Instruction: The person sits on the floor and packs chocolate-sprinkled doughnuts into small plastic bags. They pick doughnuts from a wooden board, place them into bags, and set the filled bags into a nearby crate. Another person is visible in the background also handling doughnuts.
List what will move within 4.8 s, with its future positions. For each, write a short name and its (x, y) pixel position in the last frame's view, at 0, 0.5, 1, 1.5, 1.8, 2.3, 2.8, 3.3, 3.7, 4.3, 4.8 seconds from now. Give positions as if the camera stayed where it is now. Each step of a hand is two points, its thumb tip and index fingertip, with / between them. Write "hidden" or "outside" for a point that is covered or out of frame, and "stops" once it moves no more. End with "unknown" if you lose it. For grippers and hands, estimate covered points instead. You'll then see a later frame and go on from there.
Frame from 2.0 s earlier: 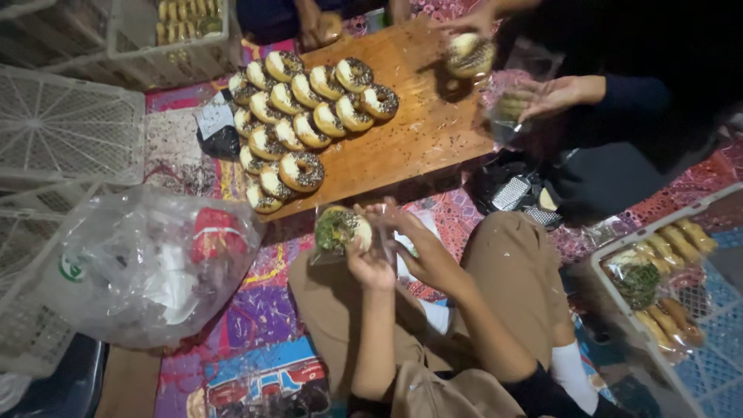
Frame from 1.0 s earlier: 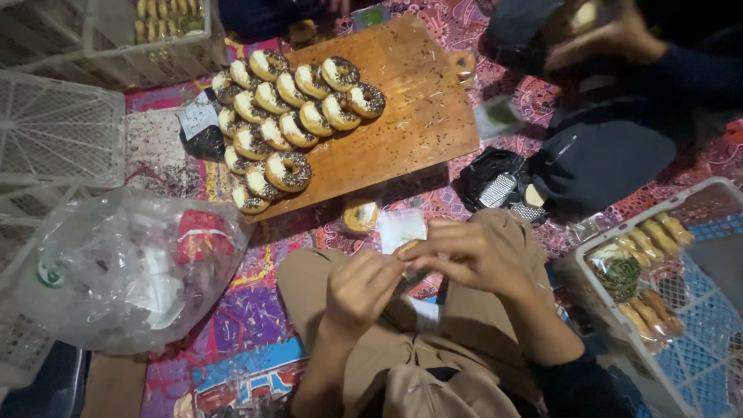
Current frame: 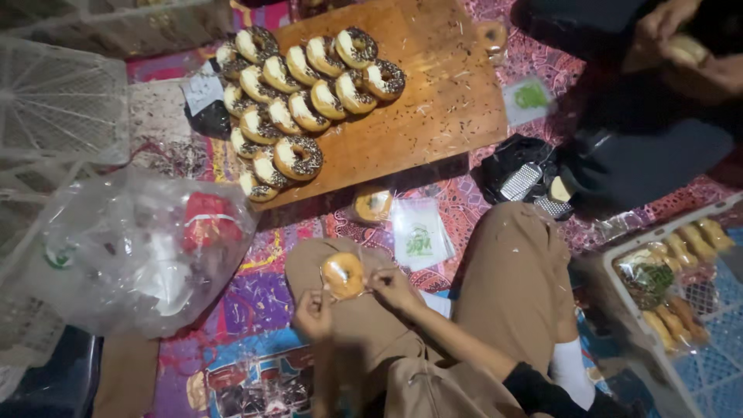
chocolate-sprinkled doughnut: (342, 274) (374, 205) stops
small clear plastic bag with green logo: (345, 276) (374, 205) stops
chocolate-sprinkled doughnut: (297, 158) (297, 158) (297, 158) (350, 155) (364, 142) (376, 245) (396, 244) (395, 256) (395, 245) (436, 264) (368, 295)
small clear plastic bag with green logo: (419, 235) (410, 237) (363, 227) (278, 245) (298, 252) (345, 234) (368, 238) (391, 262) (397, 256) (439, 282) (365, 307)
left hand: (322, 283)/(318, 289) (360, 200)/(347, 195) (339, 240)/(331, 215) (261, 246)/(272, 234) (278, 259)/(291, 250) (323, 239)/(345, 213) (363, 240)/(356, 200) (367, 250)/(369, 214) (388, 251)/(385, 231) (429, 290)/(424, 282) (346, 258)/(348, 252)
right hand: (365, 276)/(372, 279) (414, 231)/(417, 231) (359, 255)/(371, 213) (354, 172)/(369, 125) (350, 166)/(391, 122) (373, 267)/(403, 210) (387, 263)/(422, 208) (406, 285)/(428, 212) (427, 259)/(450, 216) (444, 294)/(437, 279) (429, 281)/(410, 250)

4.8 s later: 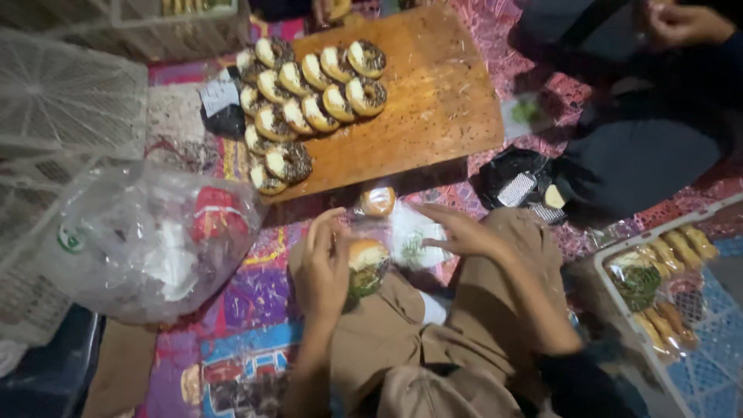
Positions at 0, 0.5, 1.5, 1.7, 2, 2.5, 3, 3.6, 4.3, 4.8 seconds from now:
chocolate-sprinkled doughnut: (365, 265) (336, 259) hidden hidden hidden hidden hidden hidden hidden hidden
small clear plastic bag with green logo: (362, 264) (337, 262) hidden hidden hidden hidden hidden hidden hidden hidden
stack of bagged doughnuts: hidden hidden (469, 240) (513, 285) (508, 302) outside (716, 267) (704, 285) stops
chocolate-sprinkled doughnut: (287, 161) (287, 161) (287, 161) (287, 161) (287, 161) (287, 161) (287, 161) (287, 161) (287, 161) (320, 148)
small clear plastic bag with green logo: (416, 238) (416, 238) (416, 238) (416, 238) (416, 238) (416, 238) (416, 238) (407, 231) (394, 229) (290, 252)
left hand: (345, 228)/(348, 224) (325, 268)/(321, 275) (462, 277)/(448, 200) (489, 335)/(505, 236) (497, 356)/(529, 282) (623, 325)/(611, 234) (410, 232)/(395, 210) (342, 272)/(334, 257) (383, 224)/(362, 198) (268, 248)/(270, 235)
right hand: (423, 260)/(407, 229) (357, 266)/(364, 271) (461, 267)/(485, 218) (501, 328)/(519, 268) (500, 337)/(525, 286) (724, 336)/outside (710, 259)/outside (412, 215)/(413, 201) (377, 245)/(391, 192) (315, 169)/(332, 114)

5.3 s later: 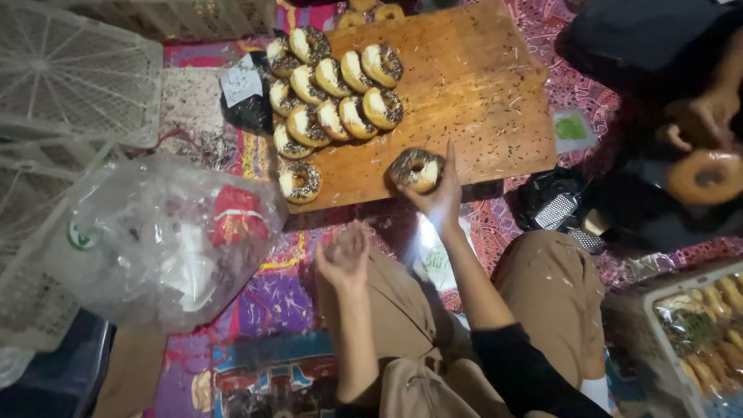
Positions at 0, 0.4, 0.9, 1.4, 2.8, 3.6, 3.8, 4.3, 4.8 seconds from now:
chocolate-sprinkled doughnut: (416, 172) (411, 261) (393, 247) hidden (365, 281) (391, 223) stops
small clear plastic bag with green logo: (346, 247) (383, 252) (386, 241) (414, 273) (365, 284) (391, 224) stops
chocolate-sprinkled doughnut: (298, 182) (298, 182) (298, 182) (298, 182) (298, 182) (298, 182) (298, 182) (335, 186) (410, 179)
small clear plastic bag with green logo: hidden hidden hidden hidden (444, 244) (436, 234) (399, 253) (280, 279) (337, 251)
left hand: (316, 245)/(333, 231) (360, 253)/(368, 224) (393, 265)/(398, 220) (391, 266)/(392, 246) (347, 299)/(346, 303) (460, 260)/(473, 244) (368, 251)/(349, 233) (258, 282)/(266, 267) (309, 248)/(328, 230)
right hand: (396, 191)/(452, 143) (406, 288)/(446, 218) (409, 278)/(460, 218) (439, 300)/(423, 265) (392, 294)/(395, 296) (442, 258)/(439, 234) (396, 255)/(405, 220) (335, 205)/(339, 156) (407, 200)/(446, 147)

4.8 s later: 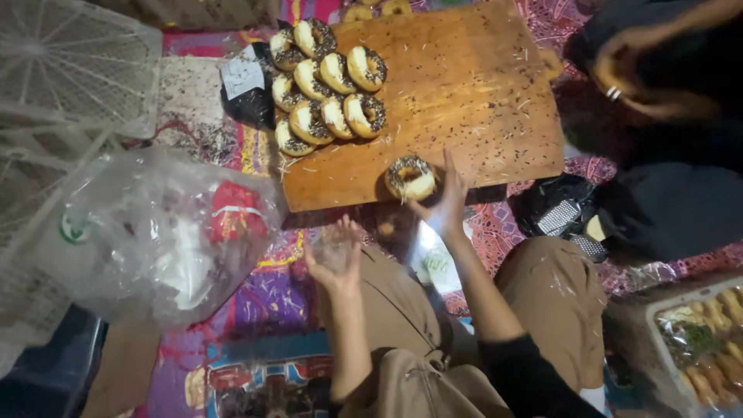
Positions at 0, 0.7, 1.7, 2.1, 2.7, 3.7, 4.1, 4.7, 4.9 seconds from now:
chocolate-sprinkled doughnut: (411, 179) (412, 263) (471, 282) (409, 310) (366, 249) (386, 226) (393, 218) stops
small clear plastic bag with green logo: (334, 248) (401, 259) (469, 290) (411, 306) (366, 251) (386, 228) (393, 219) stops
chocolate-sprinkled doughnut: (365, 115) (365, 115) (365, 115) (365, 115) (365, 115) (365, 115) (418, 144) (413, 268) (406, 270)
small clear plastic bag with green logo: hidden hidden hidden (456, 261) (431, 256) (312, 222) (293, 246) (365, 249) (398, 266)
left hand: (305, 244)/(326, 227) (388, 269)/(397, 221) (478, 320)/(475, 316) (405, 278)/(404, 269) (349, 257)/(346, 267) (292, 213)/(297, 204) (267, 245)/(279, 228) (334, 254)/(347, 229) (359, 268)/(360, 230)
right hand: (408, 200)/(450, 148) (427, 293)/(487, 238) (487, 332)/(488, 321) (482, 284)/(475, 247) (422, 259)/(424, 254) (355, 147)/(365, 161) (433, 170)/(447, 111) (418, 291)/(459, 225) (417, 300)/(457, 234)

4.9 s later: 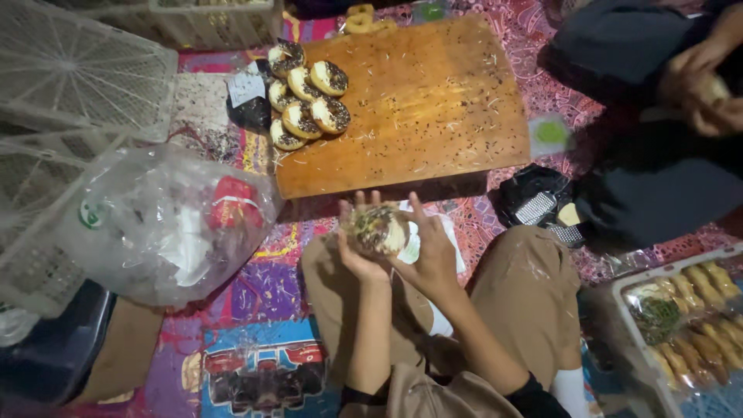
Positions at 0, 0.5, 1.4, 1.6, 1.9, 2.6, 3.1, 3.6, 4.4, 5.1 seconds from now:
chocolate-sprinkled doughnut: (380, 232) (376, 237) (415, 265) (379, 274) (356, 243) (385, 200) (387, 203) stops
small clear plastic bag with green logo: (373, 229) (375, 234) (415, 265) (379, 269) (357, 246) (385, 202) (387, 205) stops
chocolate-sprinkled doughnut: (330, 115) (330, 115) (330, 115) (330, 115) (330, 115) (330, 115) (330, 115) (360, 121) (390, 238) (373, 233)
small clear plastic bag with green logo: hidden hidden (440, 243) (440, 243) (440, 243) (421, 231) (396, 209) (298, 208) (355, 230) (374, 234)
left hand: (339, 230)/(344, 200) (388, 248)/(386, 208) (407, 273)/(408, 266) (366, 236)/(365, 236) (336, 246)/(335, 251) (388, 202)/(382, 192) (403, 217)/(391, 196) (276, 215)/(292, 202) (332, 234)/(342, 207) (380, 252)/(376, 199)
right hand: (388, 258)/(419, 195) (425, 248)/(445, 198) (493, 230)/(488, 216) (461, 256)/(454, 231) (379, 245)/(381, 251) (431, 221)/(432, 221) (401, 226)/(402, 212) (356, 134)/(380, 90) (376, 258)/(413, 200) (416, 259)/(430, 216)

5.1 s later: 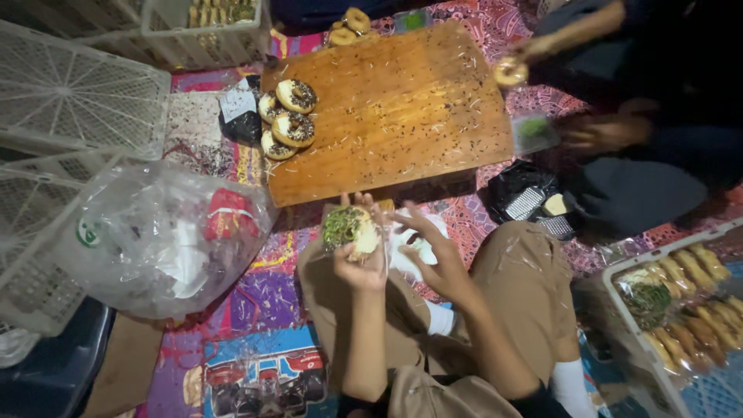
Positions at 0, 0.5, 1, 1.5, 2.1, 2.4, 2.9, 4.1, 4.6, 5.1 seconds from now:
chocolate-sprinkled doughnut: (352, 232) (403, 282) (418, 240) (360, 265) (355, 238) (369, 209) stops
small clear plastic bag with green logo: (351, 231) (403, 273) (415, 247) (360, 260) (354, 240) (369, 209) stops
chocolate-sprinkled doughnut: (293, 129) (293, 129) (293, 129) (293, 129) (293, 129) (293, 129) (293, 129) (353, 183) (318, 222) (409, 263)
small clear plastic bag with green logo: hidden hidden hidden (421, 240) (409, 238) (404, 240) (420, 210) (294, 215) (309, 218) (403, 255)
left hand: (358, 248)/(353, 199) (389, 245)/(387, 233) (411, 251)/(403, 247) (344, 241)/(344, 231) (335, 242)/(332, 244) (357, 198)/(345, 201) (427, 239)/(428, 231) (261, 213)/(284, 197) (295, 223)/(296, 195) (383, 254)/(376, 246)
right hand: (392, 253)/(402, 209) (416, 252)/(399, 217) (419, 262)/(414, 248) (442, 257)/(434, 232) (405, 234)/(414, 229) (415, 220)/(415, 215) (406, 249)/(404, 223) (342, 192)/(379, 136) (338, 226)/(348, 177) (401, 228)/(391, 204)

